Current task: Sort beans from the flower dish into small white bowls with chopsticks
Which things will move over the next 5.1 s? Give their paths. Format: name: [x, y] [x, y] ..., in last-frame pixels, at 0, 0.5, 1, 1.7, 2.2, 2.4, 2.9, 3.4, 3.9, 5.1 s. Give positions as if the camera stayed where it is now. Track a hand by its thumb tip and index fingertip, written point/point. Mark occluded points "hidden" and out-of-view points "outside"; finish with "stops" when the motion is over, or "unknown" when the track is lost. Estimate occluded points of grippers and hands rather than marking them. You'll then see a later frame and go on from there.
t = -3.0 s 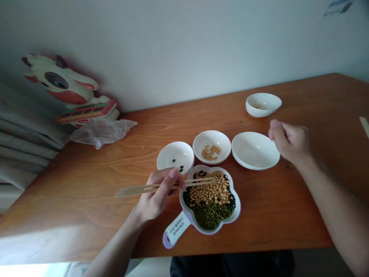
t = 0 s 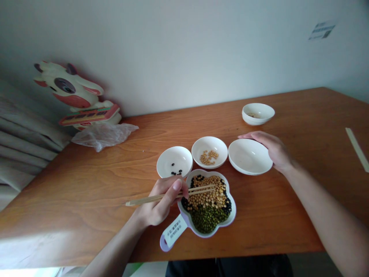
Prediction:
pair of wooden chopsticks: [171, 195] [173, 196] [174, 200] [174, 201] stops
left hand: [178, 183]/[184, 200] [180, 182]/[187, 200] [179, 188]/[187, 203] [185, 189]/[189, 204] [186, 188]/[191, 204] [186, 188]/[191, 204] [185, 191]/[191, 204] [186, 192]/[192, 206] [187, 193]/[192, 207] [186, 189]/[192, 205]
right hand: [253, 131]/[248, 142] [259, 195]/[259, 187] [216, 227]/[230, 175] [221, 219]/[227, 181] [221, 219]/[227, 181] [220, 219]/[227, 181] [216, 231]/[234, 176] [214, 235]/[228, 176] [214, 233]/[225, 179] [213, 233]/[224, 179]

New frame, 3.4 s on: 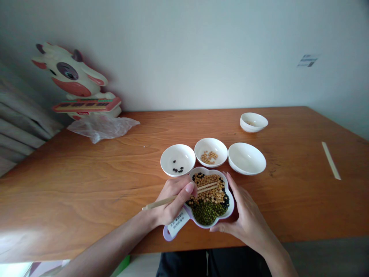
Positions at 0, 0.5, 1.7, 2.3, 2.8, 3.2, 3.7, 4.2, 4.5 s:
pair of wooden chopsticks: [180, 196] [180, 197] [180, 195] [181, 197] [180, 196] [180, 195] [179, 195] [173, 188] [171, 178]
left hand: [191, 185]/[194, 200] [192, 186]/[194, 201] [191, 183]/[194, 199] [192, 185]/[195, 199] [193, 184]/[195, 198] [192, 183]/[194, 199] [189, 182]/[192, 198] [180, 175]/[186, 190] [177, 166]/[184, 180]

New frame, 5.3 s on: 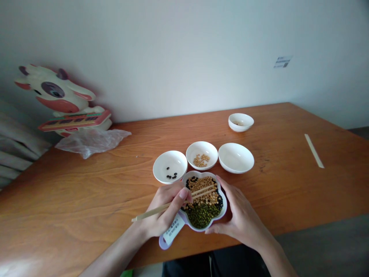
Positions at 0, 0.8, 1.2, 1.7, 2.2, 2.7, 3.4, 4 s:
pair of wooden chopsticks: [173, 204] [175, 204] [169, 200] [169, 173] [174, 204] [175, 204] [176, 206] [165, 190]
left hand: [185, 191]/[189, 205] [186, 191]/[189, 207] [177, 186]/[184, 200] [178, 162]/[182, 174] [185, 199]/[190, 210] [186, 197]/[189, 208] [190, 202]/[193, 210] [171, 180]/[179, 188]

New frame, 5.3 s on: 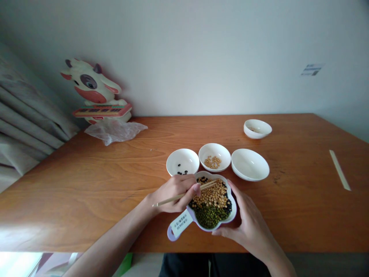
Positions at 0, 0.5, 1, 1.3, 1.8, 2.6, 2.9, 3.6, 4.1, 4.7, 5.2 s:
pair of wooden chopsticks: [185, 194] [184, 192] [183, 191] [183, 191] [182, 192] [184, 192] [184, 191] [185, 192] [185, 192] [181, 183] [187, 188]
left hand: [198, 189]/[198, 198] [195, 188]/[197, 199] [196, 184]/[196, 197] [197, 185]/[196, 197] [197, 185]/[196, 198] [197, 186]/[198, 198] [195, 183]/[197, 196] [199, 184]/[199, 198] [197, 182]/[198, 198] [188, 172]/[195, 185] [196, 182]/[201, 192]

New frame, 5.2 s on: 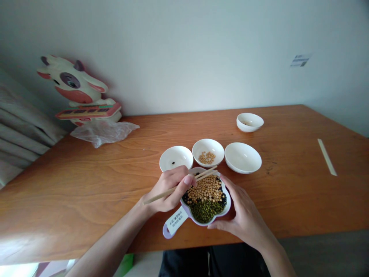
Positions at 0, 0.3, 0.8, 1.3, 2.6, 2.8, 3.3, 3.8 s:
pair of wooden chopsticks: [180, 185] [181, 194] [181, 193] [181, 194] [180, 192] [180, 190] [180, 188] [168, 179]
left hand: [189, 178]/[195, 188] [193, 188]/[196, 199] [195, 184]/[197, 197] [194, 186]/[197, 197] [195, 184]/[195, 197] [195, 181]/[193, 195] [193, 178]/[193, 194] [174, 167]/[183, 180]

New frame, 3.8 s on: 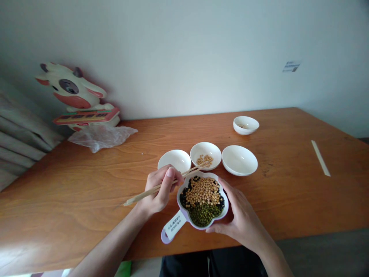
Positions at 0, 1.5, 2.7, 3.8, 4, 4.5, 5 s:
pair of wooden chopsticks: [166, 183] [179, 193] stops
left hand: [172, 171]/[181, 184] [191, 183]/[193, 197] [192, 183]/[194, 198] stops

